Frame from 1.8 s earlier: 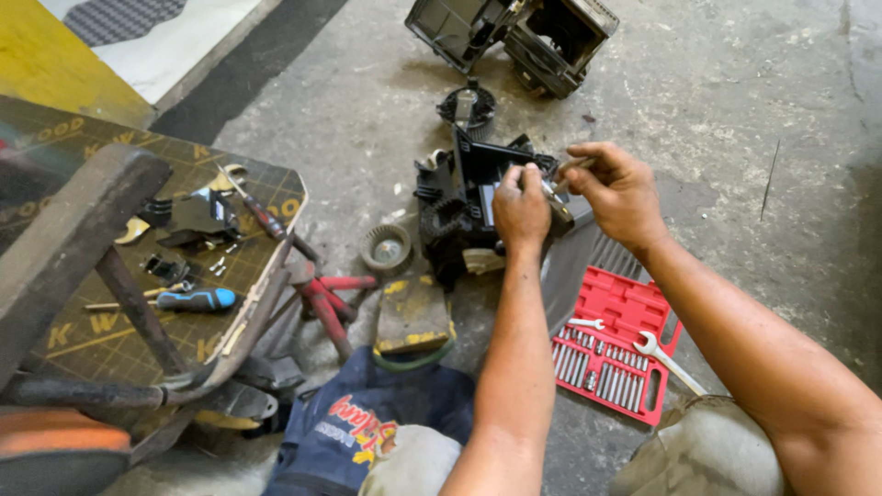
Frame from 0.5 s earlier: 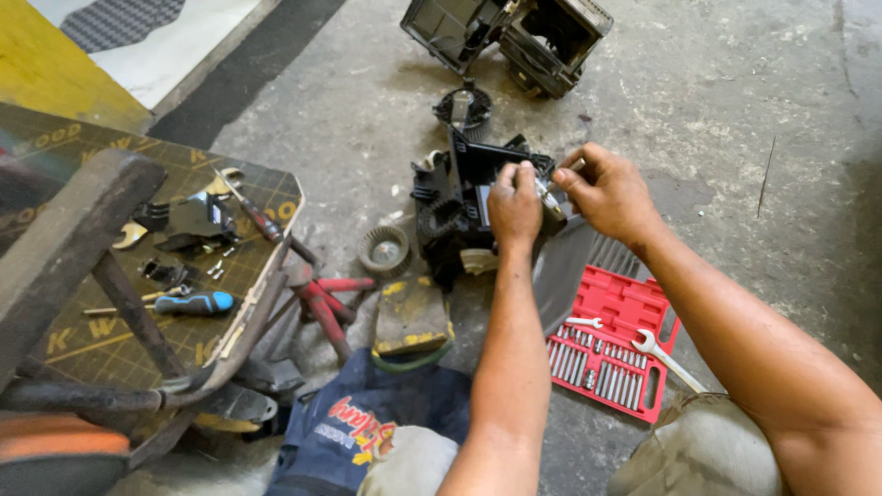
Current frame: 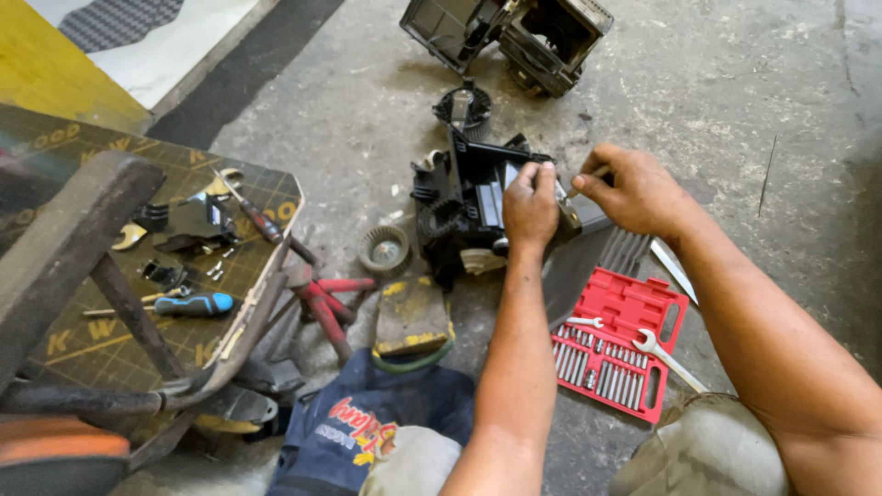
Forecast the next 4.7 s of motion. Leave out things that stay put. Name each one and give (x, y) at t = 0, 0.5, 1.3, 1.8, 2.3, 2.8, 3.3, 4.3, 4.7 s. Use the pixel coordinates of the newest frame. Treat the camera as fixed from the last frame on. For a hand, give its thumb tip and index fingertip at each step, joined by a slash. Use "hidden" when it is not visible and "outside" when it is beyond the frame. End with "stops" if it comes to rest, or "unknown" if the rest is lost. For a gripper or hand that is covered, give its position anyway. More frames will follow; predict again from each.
right hand: (572, 182)/(585, 176) (571, 190)/(592, 181) (574, 184)/(596, 191) (577, 180)/(596, 180) (571, 183)/(593, 186) stops

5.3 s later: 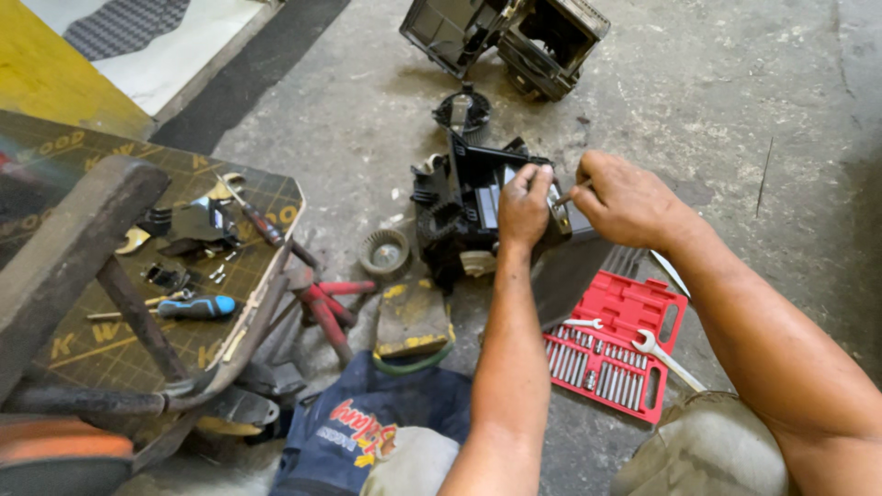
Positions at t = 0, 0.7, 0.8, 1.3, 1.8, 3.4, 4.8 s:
grey evaporator core with metal valve block: (562, 269) (555, 264) (555, 262) (521, 267) (452, 311) (429, 297) (538, 254)
long metal hex bit: (562, 200) (569, 177) (575, 169) hidden hidden hidden (528, 162)
large open-ended wrench: (211, 197) (211, 197) (211, 197) (211, 197) (211, 197) (222, 189) (565, 100)
left hand: (547, 167)/(553, 179) (566, 177)/(566, 178) (572, 182)/(567, 174) (556, 169)/(549, 161) (534, 173)/(532, 163) (480, 168)/(485, 153) (528, 166)/(524, 169)
right hand: (568, 187)/(585, 185) (586, 177)/(609, 180) (588, 164)/(615, 174) (382, 176)/(406, 155) (219, 293)/(194, 282) (239, 188)/(228, 177) (590, 146)/(588, 136)

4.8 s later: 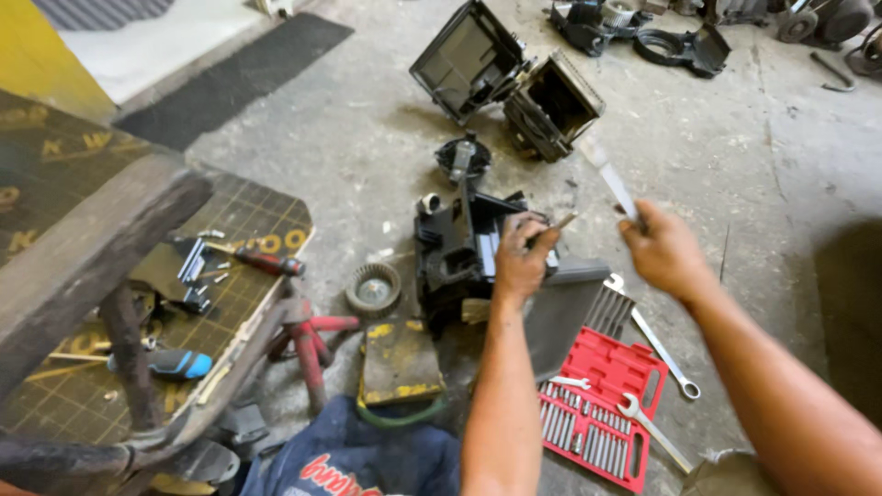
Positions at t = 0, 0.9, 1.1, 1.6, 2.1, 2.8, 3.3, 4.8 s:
grey evaporator core with metal valve block: (558, 317) (574, 336) (574, 333) (572, 333) (574, 333) (577, 336) (574, 336) (440, 371)
long metal hex bit: (557, 227) (580, 246) (584, 251) (580, 245) (576, 239) (588, 239) (582, 245) hidden
large open-ended wrench: (612, 180) (608, 210) (591, 234) (592, 241) (691, 390) (652, 430) stops
left hand: (558, 232)/(550, 233) (528, 244)/(565, 251) (578, 251)/(576, 256) (574, 248)/(565, 249) (571, 247)/(561, 251) (582, 244)/(572, 247) (587, 239)/(578, 244) (516, 223)/(510, 219)
right hand: (620, 223)/(615, 213) (603, 252)/(597, 246) (595, 260)/(599, 262) (615, 260)/(626, 265) (650, 331)/(686, 309) unknown

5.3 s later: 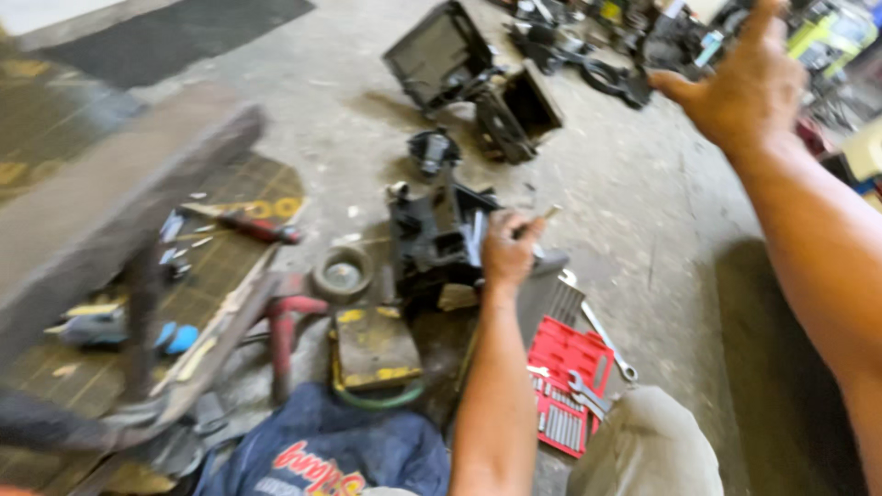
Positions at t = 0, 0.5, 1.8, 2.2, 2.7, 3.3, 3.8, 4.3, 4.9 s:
grey evaporator core with metal valve block: (535, 300) (548, 306) (572, 320) (564, 316) (569, 315) (571, 324) (569, 324) (569, 316) (577, 304)
long metal hex bit: (544, 218) (547, 218) hidden (546, 229) (553, 239) (571, 240) (577, 242) (580, 229) (579, 227)
small combination wrench: (537, 371) (537, 371) (536, 375) (559, 363) (588, 347) (826, 156) (810, 138) (603, 216) (596, 222)
left hand: (549, 209)/(533, 213) (549, 218)/(533, 226) (555, 240)/(543, 246) (549, 246)/(537, 253) (569, 240)/(558, 246) (572, 243)/(556, 249) (577, 244)/(562, 250) (573, 236)/(557, 239) (581, 232)/(572, 241)
right hand: (663, 84)/(768, 7) (688, 96)/(760, 58) (536, 386)/(530, 381) (531, 380)/(532, 372) (587, 348)/(587, 349) (762, 189)/outside (756, 170)/outside (602, 227)/(589, 218) (595, 228)/(583, 218)

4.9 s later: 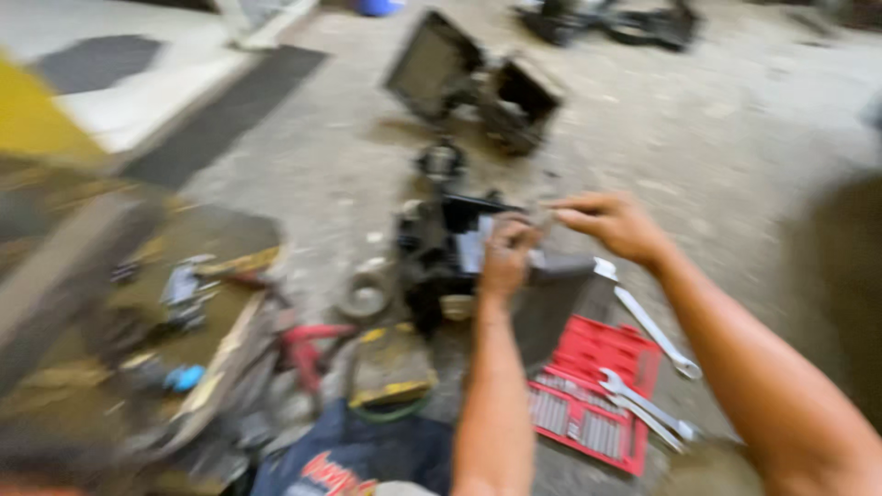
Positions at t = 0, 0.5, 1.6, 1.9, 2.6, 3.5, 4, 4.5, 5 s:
grey evaporator core with metal valve block: (551, 306) (545, 306) (543, 310) (546, 313) (546, 298) (548, 304) (552, 309) (550, 310) (525, 308)
long metal hex bit: (540, 220) (542, 222) (541, 215) (539, 218) (529, 220) (541, 221) (554, 219) (547, 221) (498, 210)
small combination wrench: (564, 210) (558, 217) (559, 202) (559, 202) (559, 200) (566, 199) (579, 193) (574, 195) (747, 57)
left hand: (541, 226)/(537, 237) (550, 220)/(544, 227) (551, 230)/(530, 226) (542, 224)/(530, 225) (539, 223)/(526, 225) (552, 220)/(536, 220) (563, 217)/(545, 217) (557, 220)/(540, 220) (506, 220)/(493, 223)
right hand: (562, 218)/(554, 208) (566, 221)/(555, 216) (557, 211)/(554, 182) (554, 213)/(542, 193) (550, 208)/(553, 207) (547, 199)/(556, 215) (556, 198)/(561, 215) (549, 198)/(563, 210) (685, 131)/(785, 4)

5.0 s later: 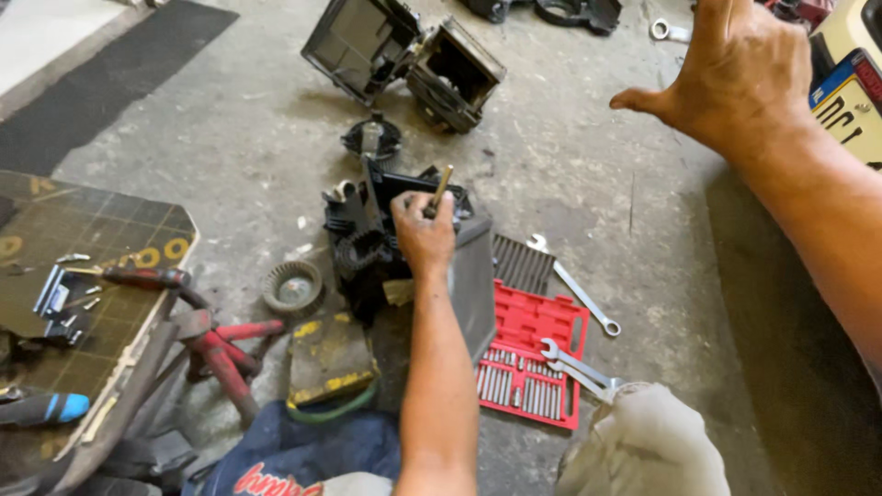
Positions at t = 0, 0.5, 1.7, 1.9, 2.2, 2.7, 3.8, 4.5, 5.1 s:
grey evaporator core with metal valve block: (471, 287) (479, 287) (503, 285) (501, 288) (507, 285) (503, 293) (513, 309) (509, 311) (513, 304)
long metal hex bit: (441, 187) (457, 190) (503, 203) (499, 206) (514, 201) (506, 205) (518, 210) (514, 207) (535, 202)
small combination wrench: (678, 33) (658, 7) (531, 182) (527, 185) (542, 176) (533, 181) (549, 179) (552, 173) (574, 176)
left hand: (449, 198)/(437, 202) (464, 201)/(451, 204) (513, 203)/(501, 200) (511, 207)/(497, 203) (519, 209)/(505, 204) (516, 209)/(503, 204) (519, 212)/(511, 206) (513, 215)/(503, 212) (544, 251)/(513, 211)
right hand: (621, 107)/outside (604, 95)/outside (521, 172)/(522, 191) (518, 176)/(520, 193) (524, 175)/(523, 193) (522, 173)/(523, 191) (532, 174)/(518, 191) (560, 152)/(539, 175) (548, 178)/(545, 187)

